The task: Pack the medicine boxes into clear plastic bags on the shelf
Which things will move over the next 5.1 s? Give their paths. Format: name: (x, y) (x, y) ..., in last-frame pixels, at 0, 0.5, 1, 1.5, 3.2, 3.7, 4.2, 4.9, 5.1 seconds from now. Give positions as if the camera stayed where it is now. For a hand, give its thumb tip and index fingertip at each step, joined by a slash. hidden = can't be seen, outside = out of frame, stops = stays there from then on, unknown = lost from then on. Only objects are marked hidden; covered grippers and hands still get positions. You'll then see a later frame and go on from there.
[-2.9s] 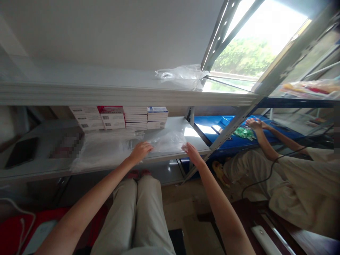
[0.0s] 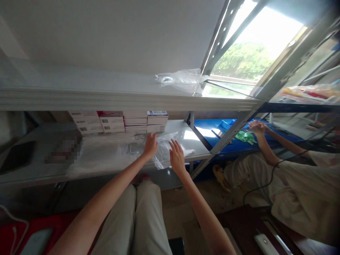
left hand: (156, 142)/(159, 136) (171, 159)/(161, 147) (168, 156)/(161, 147) (157, 147)/(159, 143) (153, 147)/(151, 141) (166, 152)/(164, 145) stops
right hand: (171, 150)/(169, 142) (168, 144)/(168, 139) (164, 137)/(160, 133) (177, 139)/(177, 138) (180, 137)/(181, 137) (173, 148)/(172, 140) (189, 149)/(188, 143) (173, 141)/(171, 137) (174, 137)/(174, 132)

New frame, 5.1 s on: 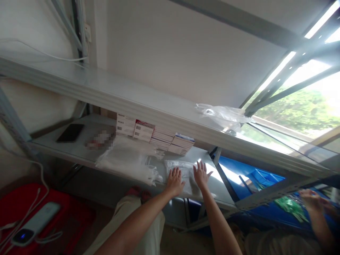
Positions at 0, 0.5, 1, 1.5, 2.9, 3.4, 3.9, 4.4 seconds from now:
clear plastic bag: (187, 178) (181, 181) (181, 179) (177, 180) (127, 158) (129, 160) (129, 161) (132, 162)
left hand: (184, 181)/(183, 171) (169, 206)/(166, 203) (171, 191)/(167, 192) (158, 188)/(161, 190) (111, 161)/(96, 164) (118, 154)/(105, 146) (124, 149)/(121, 141) (126, 148)/(123, 141)
right hand: (196, 167)/(197, 161) (168, 163)/(170, 159) (174, 158)/(178, 159) (171, 151)/(172, 151) (123, 134)/(123, 132) (123, 136)/(123, 129) (130, 146)/(131, 139) (139, 147)/(140, 139)

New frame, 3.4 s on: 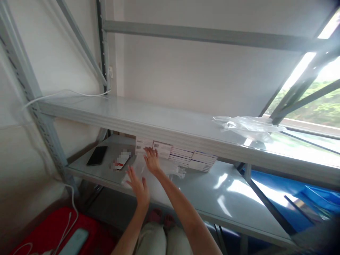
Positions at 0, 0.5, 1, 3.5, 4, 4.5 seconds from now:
left hand: (141, 176)/(130, 168) (145, 169)/(141, 161) (147, 168)/(143, 161) unknown
right hand: (144, 156)/(143, 149) (150, 166)/(150, 158) (160, 167)/(161, 158) outside outside outside

